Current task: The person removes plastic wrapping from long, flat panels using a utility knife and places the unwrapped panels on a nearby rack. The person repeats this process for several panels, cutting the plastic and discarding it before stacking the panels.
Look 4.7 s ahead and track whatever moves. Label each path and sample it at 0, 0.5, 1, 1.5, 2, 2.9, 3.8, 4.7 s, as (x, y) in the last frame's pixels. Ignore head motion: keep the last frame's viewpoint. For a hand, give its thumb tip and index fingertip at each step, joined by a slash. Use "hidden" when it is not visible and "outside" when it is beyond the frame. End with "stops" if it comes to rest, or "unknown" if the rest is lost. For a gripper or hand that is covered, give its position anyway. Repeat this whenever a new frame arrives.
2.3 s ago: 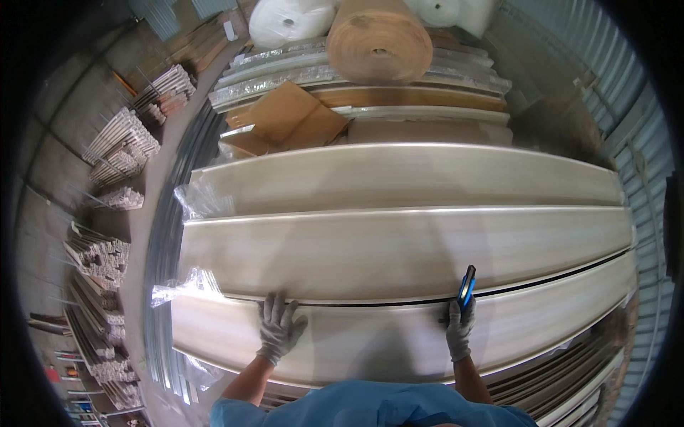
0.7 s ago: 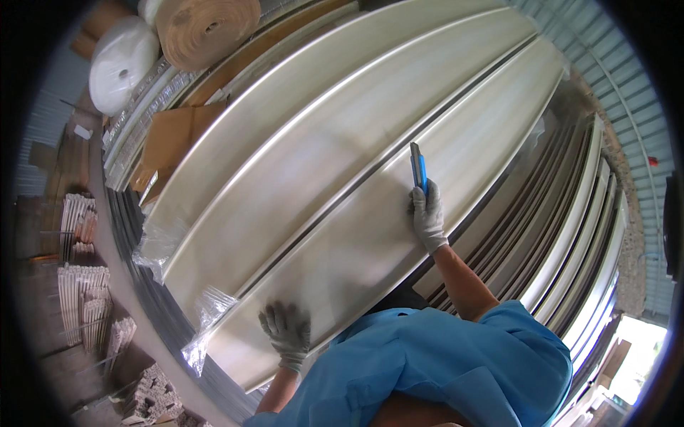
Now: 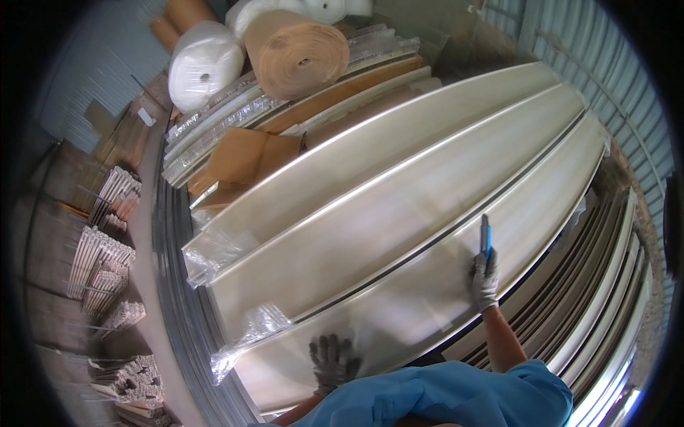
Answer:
blue utility knife: (485, 239) (490, 238) (490, 239) (486, 239) (486, 237) (287, 380) (295, 377) outside
left hand: (360, 360)/(348, 341) (379, 370)/(374, 347) (334, 377)/(334, 359) (332, 375)/(331, 359) (332, 378)/(331, 362) (302, 393)/(299, 379) (287, 380)/(288, 370) (264, 404)/(267, 395)
right hand: (480, 255)/(483, 249) (494, 242)/(494, 241) (495, 244)/(496, 242) (491, 249)/(493, 244) (490, 250)/(494, 246) (346, 357)/(359, 346) (354, 364)/(357, 359) (271, 416)/(277, 412)

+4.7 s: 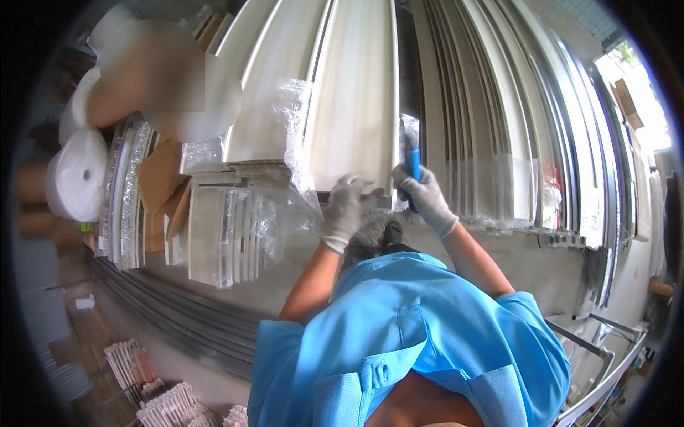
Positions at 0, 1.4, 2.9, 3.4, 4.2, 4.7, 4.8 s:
blue utility knife: (414, 162) (403, 228) (592, 217) stops
long panel with cream and dark grey faces: (359, 53) (359, 53) (359, 53) (359, 53) (354, 39) (359, 48) (358, 60)
left hand: (380, 192)/(370, 181) (375, 236)/(377, 226) (255, 177)/(256, 182) (278, 173)/(271, 175) (305, 168)/(296, 168) (300, 180)/(288, 189) (303, 195)/(292, 206)
right hand: (397, 174)/(395, 173) (380, 232)/(382, 220) (581, 211)/(580, 218) (457, 190)/(457, 182) (377, 176)/(388, 180) (375, 178)/(387, 187) (370, 200)/(382, 207)

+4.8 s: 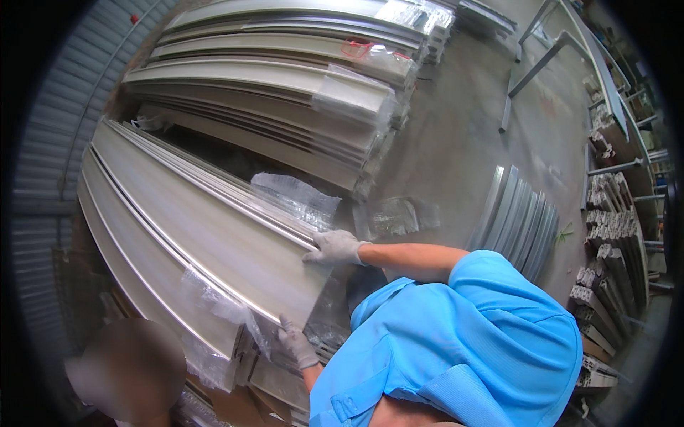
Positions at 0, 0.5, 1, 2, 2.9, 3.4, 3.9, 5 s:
long panel with cream and dark grey faces: (187, 208) (233, 239) (249, 241) (309, 266) (318, 263) (303, 268) (330, 270) (478, 208)
left hand: (281, 312)/(290, 321) (333, 335)/(325, 334) (304, 306)/(311, 309) (330, 304)/(334, 297) (281, 284)/(288, 284) (332, 309)/(327, 301) (288, 288)/(303, 279) (437, 156)/(452, 158)
right hand: (304, 259)/(319, 246) (373, 286)/(378, 273) (362, 268)/(372, 262) (498, 308)/(501, 303) (417, 285)/(417, 276) (439, 294)/(439, 286) (445, 291)/(449, 279) (573, 273)/(576, 261)

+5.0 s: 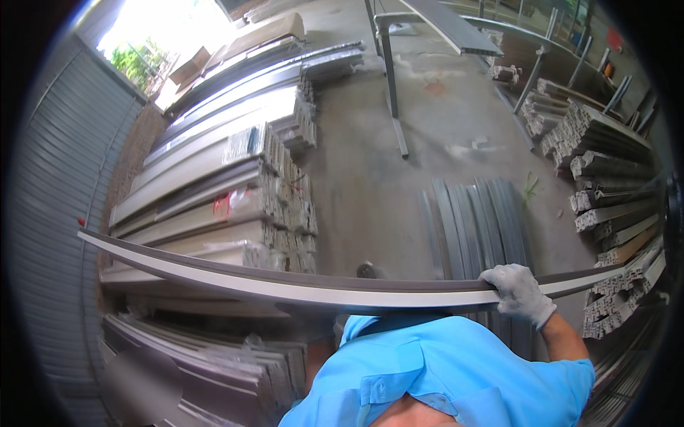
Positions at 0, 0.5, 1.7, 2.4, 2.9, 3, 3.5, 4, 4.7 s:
long panel with cream and dark grey faces: (358, 292) (326, 189) (355, 80) (395, 29) (400, 7) (403, 6) (420, 2) (417, 7) (422, 7)
left hand: (291, 280)/(309, 268) (309, 200)/(331, 186) (327, 53)/(326, 55) (358, 12)/(362, 15) outside outside outside outside outside
right hand: (493, 294)/(484, 282) (377, 215)/(375, 238) (403, 84)/(408, 96) (407, 8)/(420, 16) outside outside outside stops

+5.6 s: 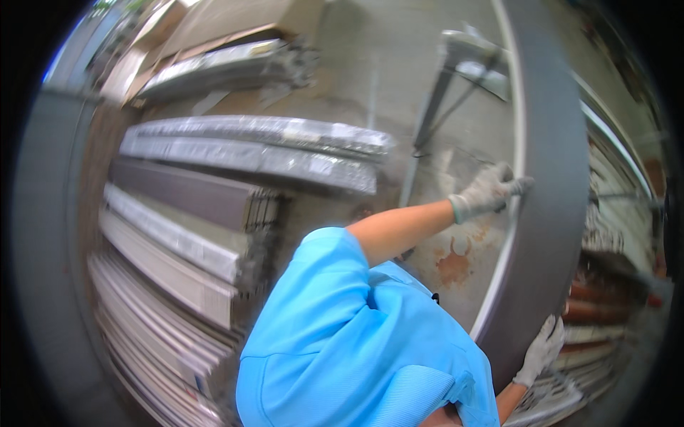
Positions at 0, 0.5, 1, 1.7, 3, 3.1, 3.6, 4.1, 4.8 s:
long panel with cream and dark grey faces: (550, 208) outside stops
left hand: (524, 185)/(507, 187) (342, 238)/(337, 237) (235, 288)/(244, 294) (295, 333)/(305, 331) (232, 387)/(238, 383) (226, 390)/(232, 386) (221, 386)/(227, 381) stops
right hand: (551, 320)/(559, 319) (550, 267)/(565, 261) (300, 178)/(302, 168) (260, 203)/(262, 197) (209, 289)/(213, 285) (213, 296)/(217, 293) (222, 331)/(228, 327) (226, 336)/(231, 332) (229, 340)/(234, 336)

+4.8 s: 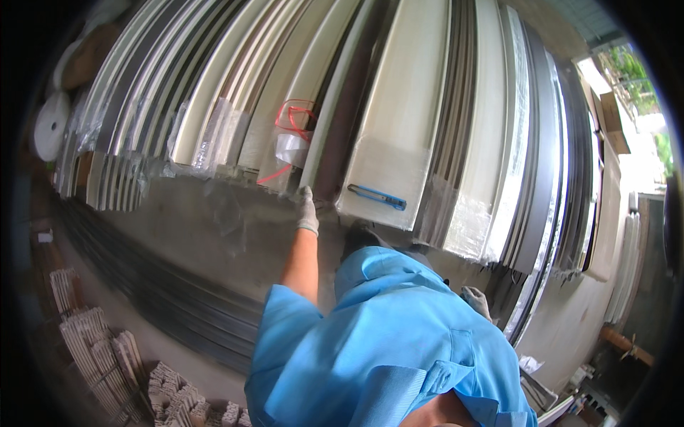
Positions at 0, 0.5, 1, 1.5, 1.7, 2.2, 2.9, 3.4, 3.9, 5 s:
blue utility knife: (377, 196) (382, 196) (468, 242) (488, 404) outside (483, 424) outside outside outside outside
black rubber strap: hidden hidden (523, 384) (523, 384) (523, 384) (524, 387) (505, 414) (502, 413) outside outside
left hand: (307, 184)/(308, 189) (367, 203)/(372, 190) (455, 240)/(456, 231) (485, 384)/(484, 378) (496, 393)/(492, 388) (521, 399)/(525, 391) (502, 420)/(495, 420) (516, 424)/(510, 425) outside outside
right hand: (465, 288)/(462, 288) (447, 301)/(443, 302) (465, 316)/(467, 308) (482, 394)/(484, 392) (469, 425)/(468, 421) (479, 416)/(474, 416) outside/(476, 426) outside/(489, 422) outside outside

